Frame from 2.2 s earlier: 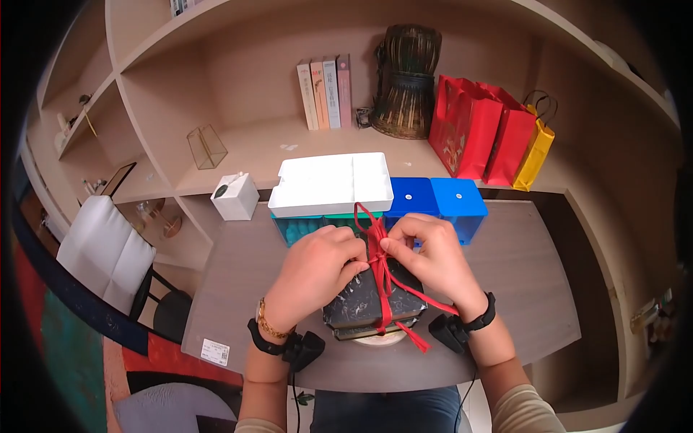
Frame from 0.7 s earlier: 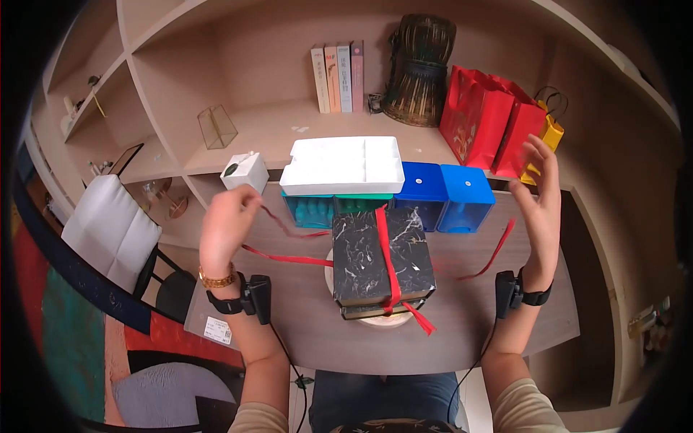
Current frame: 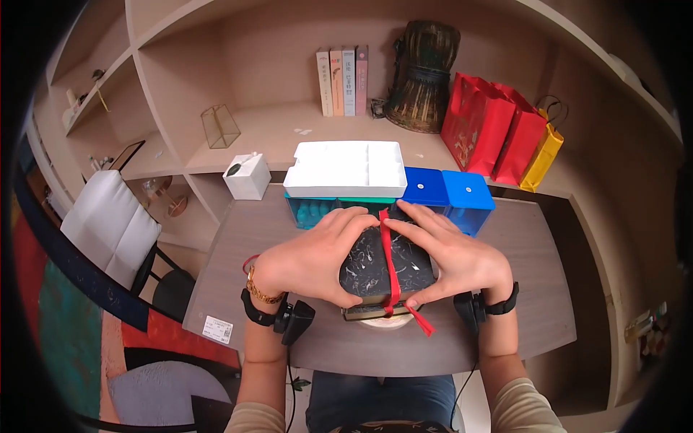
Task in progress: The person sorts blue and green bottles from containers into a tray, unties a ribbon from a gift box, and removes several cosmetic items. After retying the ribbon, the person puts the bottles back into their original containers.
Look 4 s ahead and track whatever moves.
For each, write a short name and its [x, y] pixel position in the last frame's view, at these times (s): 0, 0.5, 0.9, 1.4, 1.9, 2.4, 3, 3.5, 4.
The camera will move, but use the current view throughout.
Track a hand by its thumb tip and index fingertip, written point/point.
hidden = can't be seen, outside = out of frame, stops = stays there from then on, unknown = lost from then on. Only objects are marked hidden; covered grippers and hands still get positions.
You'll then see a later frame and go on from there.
black marble-patterned gift box: [384, 263] [369, 245] [352, 226] [398, 256] [387, 247] [389, 248] [391, 260] [386, 256] [378, 260]
long red ribbon: [389, 260] [403, 235] [434, 261] [486, 233] [507, 230] [440, 324] stops
left hand: [355, 299]/[378, 221] [341, 281]/[352, 212] [315, 270]/[323, 195] [367, 294]/[381, 232] [350, 291]/[365, 230] [352, 294]/[367, 235] [370, 298]/[384, 233] [348, 262]/[361, 215] [344, 272]/[352, 220]
right hand: [411, 307]/[390, 222] [418, 282]/[429, 264] [456, 260]/[466, 252] [525, 216]/[531, 218] [558, 199]/[574, 195] [515, 193]/[522, 186] [412, 304]/[392, 224] [411, 297]/[385, 229] [407, 299]/[375, 237]

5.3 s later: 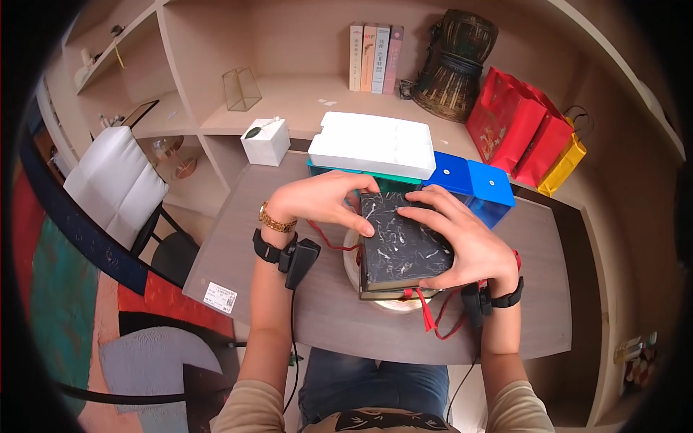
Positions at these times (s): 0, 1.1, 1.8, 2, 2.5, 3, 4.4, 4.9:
black marble-patterned gift box: [403, 240] [405, 236] [409, 239] [407, 237] [407, 237] [407, 237] [382, 230] [387, 229]
long red ribbon: [450, 319] [450, 319] [450, 319] [450, 319] [520, 304] [541, 276] [528, 299] [582, 285]
black marble box with red bow: [392, 293] [392, 293] [392, 293] [392, 293] [392, 293] [392, 293] [373, 283] [375, 285]
left hand: [374, 237]/[373, 199] [396, 223]/[390, 183] [394, 219]/[374, 196] [375, 208]/[358, 202] [330, 231]/[322, 240] [262, 213]/[248, 183] [331, 247]/[341, 241] [346, 256]/[355, 244]
right hand: [426, 281]/[404, 213] [443, 254]/[442, 198] [449, 222]/[447, 205] [460, 226]/[452, 218] [478, 282]/[472, 269] [543, 237]/[539, 230] [494, 308]/[496, 291] [585, 282]/[581, 281]

